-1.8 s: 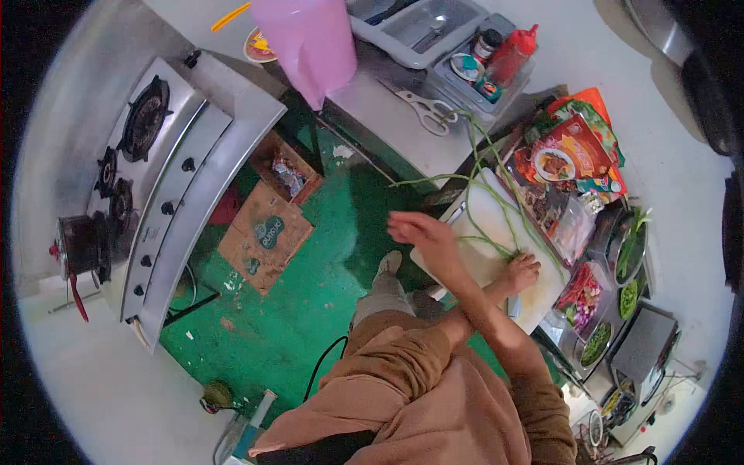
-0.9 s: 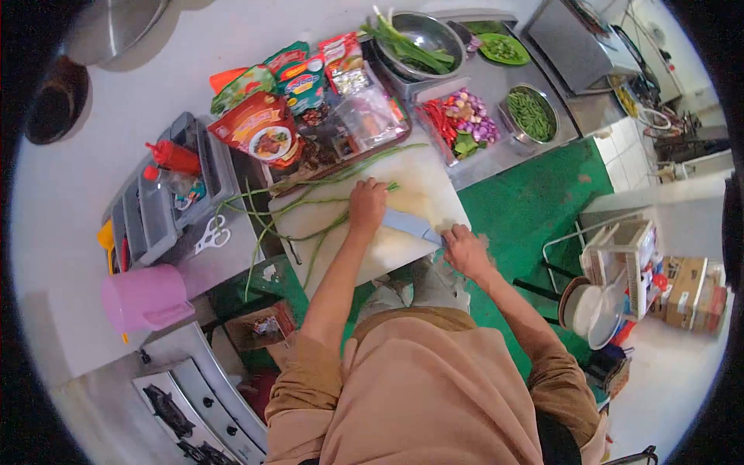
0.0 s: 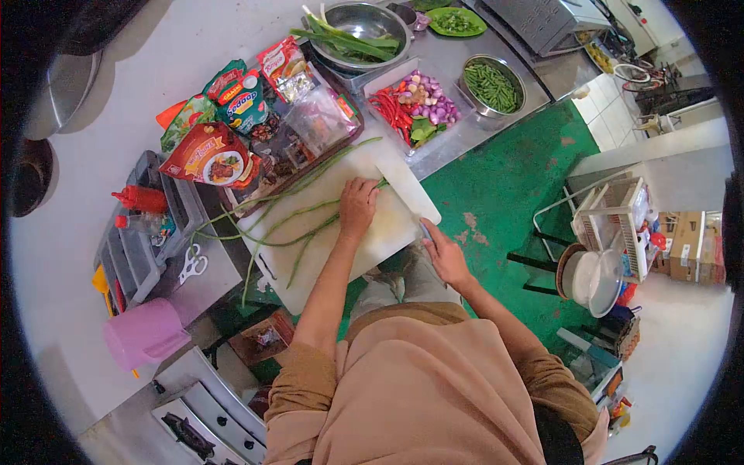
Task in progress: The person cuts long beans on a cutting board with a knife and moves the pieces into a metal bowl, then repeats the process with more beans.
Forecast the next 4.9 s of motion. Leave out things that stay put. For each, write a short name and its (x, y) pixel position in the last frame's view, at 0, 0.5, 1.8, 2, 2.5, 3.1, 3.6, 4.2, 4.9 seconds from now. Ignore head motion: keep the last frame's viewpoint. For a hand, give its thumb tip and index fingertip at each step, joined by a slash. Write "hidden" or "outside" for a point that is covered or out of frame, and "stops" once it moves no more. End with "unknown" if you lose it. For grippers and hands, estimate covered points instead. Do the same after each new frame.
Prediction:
kitchen knife with grey-blue handle: (409, 213) (398, 203) (384, 208) (384, 209) (375, 213) (379, 209) (377, 211) (366, 217) (366, 217)
bunch of long green beans: (325, 214) (322, 216) (313, 220) (308, 224) (307, 226) (309, 227) (304, 230) (299, 231) (302, 235)
left hand: (378, 191)/(375, 184) (370, 196)/(365, 185) (364, 201)/(355, 184) (351, 207)/(347, 197) (348, 206)/(348, 202) (356, 202)/(354, 198) (349, 206)/(341, 196) stops
right hand: (425, 241)/(425, 219) (417, 245)/(414, 217) (404, 251)/(399, 222) (404, 250)/(398, 224) (394, 252)/(386, 222) (399, 250)/(393, 222) (398, 252)/(393, 224) (386, 255)/(376, 226) (387, 254)/(381, 227)

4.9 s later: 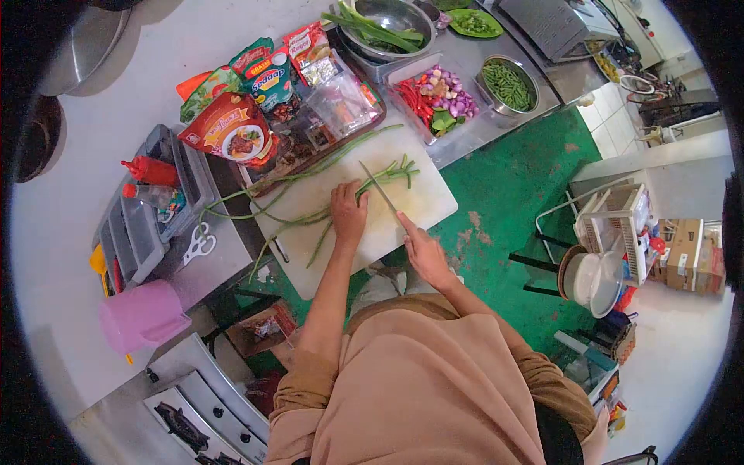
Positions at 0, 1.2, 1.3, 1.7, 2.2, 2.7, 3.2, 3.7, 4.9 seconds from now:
kitchen knife with grey-blue handle: (387, 200) (371, 201) (371, 200) (369, 205) (360, 211) (362, 209) (369, 205) (359, 216) (360, 215)
bunch of long green beans: (320, 216) (310, 220) (309, 220) (304, 221) (301, 223) (300, 222) (308, 221) (302, 224) (295, 226)
left hand: (366, 193)/(359, 183) (350, 201)/(349, 198) (350, 201)/(347, 196) (346, 203)/(339, 193) (339, 207)/(337, 203) (340, 206)/(336, 202) (347, 201)/(342, 194) (338, 211)/(333, 203) (329, 217)/(321, 206)
right hand: (406, 238)/(403, 210) (394, 239)/(383, 211) (394, 237)/(385, 210) (394, 242)/(385, 214) (386, 248)/(376, 218) (386, 244)/(376, 218) (393, 241)/(384, 215) (383, 249)/(373, 223) (384, 251)/(374, 224)

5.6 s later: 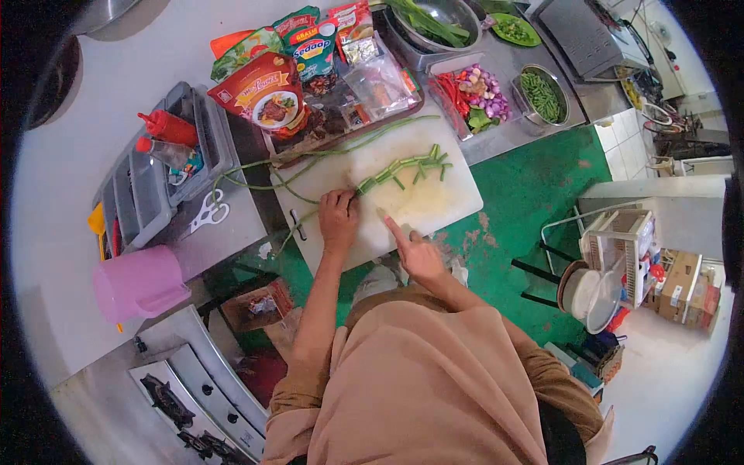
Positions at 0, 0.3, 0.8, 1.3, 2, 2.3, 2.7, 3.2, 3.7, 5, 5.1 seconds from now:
kitchen knife with grey-blue handle: (374, 206) (378, 205) (399, 217) (390, 211) stops
bunch of long green beans: (319, 208) (320, 209) (309, 213) (298, 212) stops
handful of cut bean pieces: hidden hidden (424, 160) (424, 160) (411, 160) (404, 160) (412, 148) (496, 100) (544, 93) hidden hidden
few cut bean pieces: hidden hidden hidden hidden hidden hidden hidden (446, 161) (446, 161) (507, 121) (547, 98)
left hand: (353, 203)/(352, 193) (355, 201)/(351, 192) (339, 198)/(335, 188) (327, 199)/(321, 190) stops
right hand: (401, 246)/(389, 215) (401, 241)/(392, 212) (424, 241)/(424, 218) (420, 212)/(418, 188) (406, 170)/(409, 159) (404, 165)/(409, 160) (405, 146)/(408, 146) (497, 83)/(494, 88) (545, 82)/(543, 82) (505, 122)/(505, 113) (541, 98)/(544, 90)

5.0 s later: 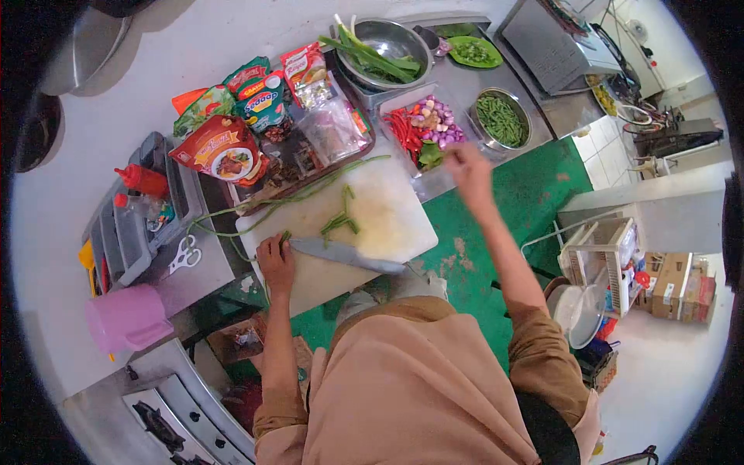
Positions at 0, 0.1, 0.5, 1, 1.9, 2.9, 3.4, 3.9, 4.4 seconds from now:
few cut bean pieces: (451, 158) (496, 126) hidden hidden hidden hidden hidden hidden hidden
few cut bean pieces: (348, 193) (348, 193) (348, 193) (345, 202) (365, 182) hidden hidden hidden hidden
small pile of cut bean pieces: (341, 222) (341, 222) (341, 222) (341, 222) (341, 222) (341, 222) (331, 223) (327, 226) (336, 205)
right hand: (448, 160)/(448, 151) (490, 127)/(493, 119) (479, 114)/(478, 101) (358, 211)/(342, 205) (363, 189)/(365, 182) (378, 208)/(359, 200) (343, 226)/(322, 215) (334, 225)/(322, 220) (337, 211)/(331, 202)

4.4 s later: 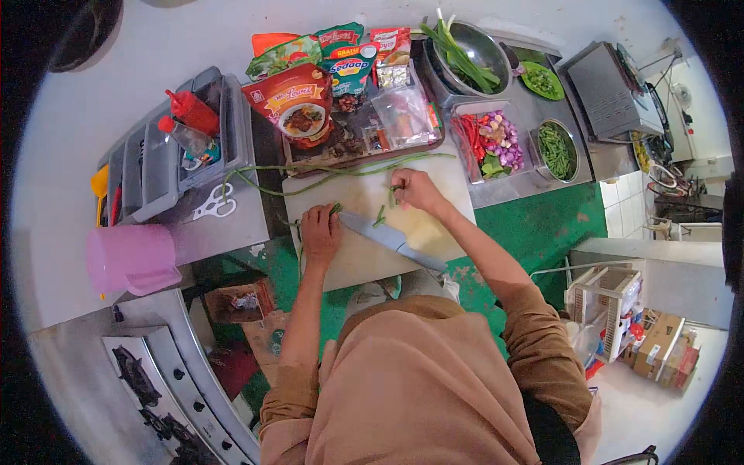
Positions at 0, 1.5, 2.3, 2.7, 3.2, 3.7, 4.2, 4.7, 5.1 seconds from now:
kitchen knife with grey-blue handle: (392, 238) (392, 238) (392, 238) (392, 238) (392, 238) (392, 238) (392, 238) (390, 239) (436, 256)
bunch of long green beans: (302, 223) (303, 222) (302, 224) (301, 224) (301, 223) (302, 223) (305, 222) (304, 223) (326, 220)
few cut bean pieces: (380, 217) (380, 217) (376, 219) (377, 219) (376, 215) (453, 177) hidden hidden hidden
left hand: (335, 215)/(330, 205) (335, 215)/(330, 204) (334, 216)/(330, 205) (334, 216)/(330, 205) (334, 216)/(330, 204) (337, 215)/(330, 205) (336, 215)/(330, 205) (336, 215)/(331, 205) (357, 214)/(354, 204)
right hand: (397, 196)/(392, 185) (404, 199)/(393, 194) (382, 217)/(372, 207) (387, 220)/(376, 212) (385, 221)/(379, 212) (450, 180)/(450, 171) (576, 150)/(576, 145) (414, 263)/(414, 244) (442, 276)/(447, 265)

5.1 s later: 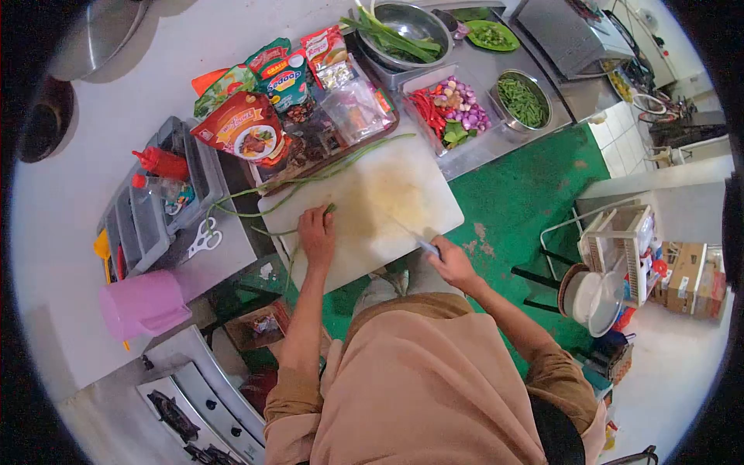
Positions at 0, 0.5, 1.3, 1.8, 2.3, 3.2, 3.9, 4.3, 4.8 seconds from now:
kitchen knife with grey-blue handle: (418, 238) (422, 209) (404, 211) (400, 205) (396, 209) (386, 211) (371, 217) (372, 217) (379, 217)
bunch of long green beans: (301, 229) (357, 205) (349, 206) (343, 208) (337, 209) (332, 212) (328, 214) stops
left hand: (329, 216)/(324, 207) (396, 196)/(393, 181) (381, 198)/(381, 194) (376, 202)/(379, 189) (368, 202)/(367, 196) (362, 211)/(361, 190) (356, 211)/(351, 206) (355, 210)/(351, 207) (359, 212)/(357, 206)
right hand: (426, 256)/(431, 244) (438, 238)/(440, 220) (418, 246)/(415, 217) (417, 241)/(415, 217) (412, 248)/(409, 222) (403, 246)/(399, 220) (392, 256)/(385, 226) (391, 255)/(385, 229) (397, 247)/(392, 221)

